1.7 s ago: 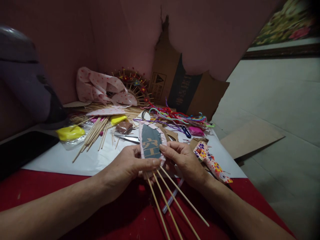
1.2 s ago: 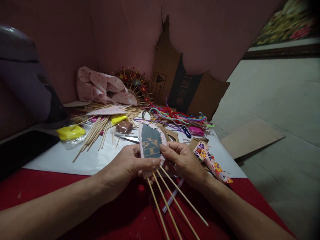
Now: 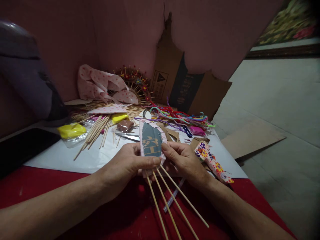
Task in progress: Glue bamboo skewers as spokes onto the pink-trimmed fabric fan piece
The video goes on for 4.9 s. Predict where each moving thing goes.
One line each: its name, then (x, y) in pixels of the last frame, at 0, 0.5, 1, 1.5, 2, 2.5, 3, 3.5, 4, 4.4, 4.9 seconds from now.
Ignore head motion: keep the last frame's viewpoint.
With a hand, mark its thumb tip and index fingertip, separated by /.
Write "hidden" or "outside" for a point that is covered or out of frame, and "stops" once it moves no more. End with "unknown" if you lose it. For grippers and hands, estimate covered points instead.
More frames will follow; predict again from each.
left hand: (165, 159)/(167, 154) (163, 159)/(165, 156) (164, 159)/(167, 156) (164, 160)/(163, 158) (162, 161)/(162, 158) (162, 160)/(164, 156) (160, 160)/(161, 159) (162, 160)/(163, 158) (161, 161)/(161, 158) (160, 160)/(162, 157) (162, 160)/(168, 155)
right hand: (162, 144)/(162, 159) (162, 147)/(161, 160) (162, 146)/(163, 160) (161, 147)/(163, 161) (160, 148)/(163, 162) (160, 148)/(164, 162) (161, 149)/(164, 164) (160, 151)/(161, 165) (159, 151)/(161, 171) (160, 149)/(161, 166) (162, 146)/(165, 162)

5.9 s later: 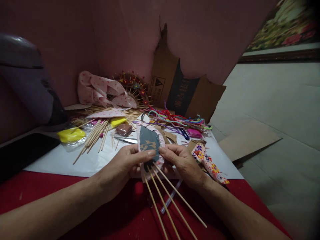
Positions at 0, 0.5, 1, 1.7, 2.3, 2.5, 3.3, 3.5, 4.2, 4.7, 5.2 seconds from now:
pink-trimmed fan piece with skewer spokes: (150, 148) (137, 138) (131, 134) (127, 132) (129, 132) (128, 133) (138, 136) (137, 136) (140, 139) stops
floral hot glue gun: (206, 160) (206, 160) (203, 157) (210, 157) (220, 144) (209, 149) (173, 143) (176, 155) (171, 163) (171, 161) (172, 159)
left hand: (157, 154)/(164, 153) (143, 142)/(145, 141) (136, 137)/(139, 134) (131, 133)/(131, 130) (134, 136)/(134, 133) (134, 136)/(133, 134) (141, 132)/(142, 141) (141, 132)/(140, 142) (143, 135)/(142, 147) (143, 136)/(144, 148) (143, 136)/(140, 148)
right hand: (159, 148)/(163, 164) (210, 115)/(208, 126) (200, 166)/(201, 153) (211, 167)/(205, 156) (209, 156)/(203, 153) (201, 164)/(198, 151) (171, 152)/(169, 167) (172, 165)/(172, 176) (165, 172)/(168, 184) (163, 172)/(168, 186) (166, 170)/(163, 176)

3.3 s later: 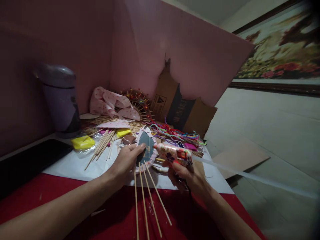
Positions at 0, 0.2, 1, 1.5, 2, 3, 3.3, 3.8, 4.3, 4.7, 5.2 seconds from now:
floral hot glue gun: (175, 155) (177, 166) (173, 172) (173, 171) (174, 169) (174, 172) stops
left hand: (149, 144)/(149, 152) (148, 144)/(147, 153) (150, 146)/(148, 157) (150, 147)/(150, 158) (150, 147)/(147, 157) (151, 148)/(149, 158) (151, 148)/(149, 159) (150, 148)/(148, 158) (147, 145)/(148, 154) stops
right hand: (173, 162)/(171, 176) (173, 174)/(172, 185) (167, 180)/(169, 191) (166, 179)/(168, 193) (168, 178)/(164, 184) unknown

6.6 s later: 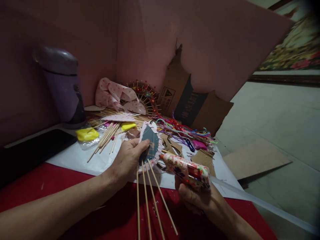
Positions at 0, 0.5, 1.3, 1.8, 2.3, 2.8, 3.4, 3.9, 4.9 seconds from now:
pink-trimmed fan piece with skewer spokes: (150, 145) (148, 143) (150, 149) (148, 163) (148, 150) (144, 132) (148, 137) stops
floral hot glue gun: (187, 170) (193, 148) (220, 150) stops
bamboo skewer: hidden hidden hidden hidden hidden (195, 147) (182, 154) (190, 149) (176, 159)
left hand: (152, 140)/(153, 150) (153, 139)/(152, 148) (152, 142)/(153, 153) (151, 143)/(153, 149) (149, 144)/(147, 150) (153, 138)/(152, 137) (158, 142)/(159, 145) stops
right hand: (180, 186)/(183, 196) (185, 162)/(185, 158) (171, 135)/(169, 139) (101, 135)/(105, 131) unknown

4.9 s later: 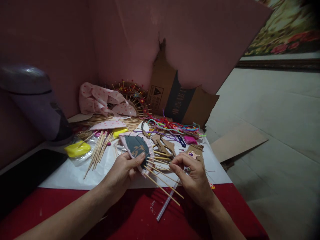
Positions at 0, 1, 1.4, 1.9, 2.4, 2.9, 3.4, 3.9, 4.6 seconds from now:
pink-trimmed fan piece with skewer spokes: (138, 149) (138, 150) (137, 149) (132, 146) stops
bamboo skewer: (167, 163) (168, 171) (165, 171) (163, 162) (163, 162) (165, 165) (162, 164) stops
left hand: (148, 155)/(149, 154) (152, 159)/(148, 155) (151, 158)/(146, 155) (145, 153)/(141, 149) (146, 153)/(142, 151) (148, 156)/(144, 153) (147, 153)/(143, 152) (145, 149)/(145, 154) (147, 156)/(145, 156)
right hand: (173, 164)/(174, 170) (169, 170)/(169, 174) (168, 167)/(167, 172) (187, 147)/(174, 160) (172, 164)/(171, 164) (170, 167)/(170, 167) (169, 167)/(169, 168) stops

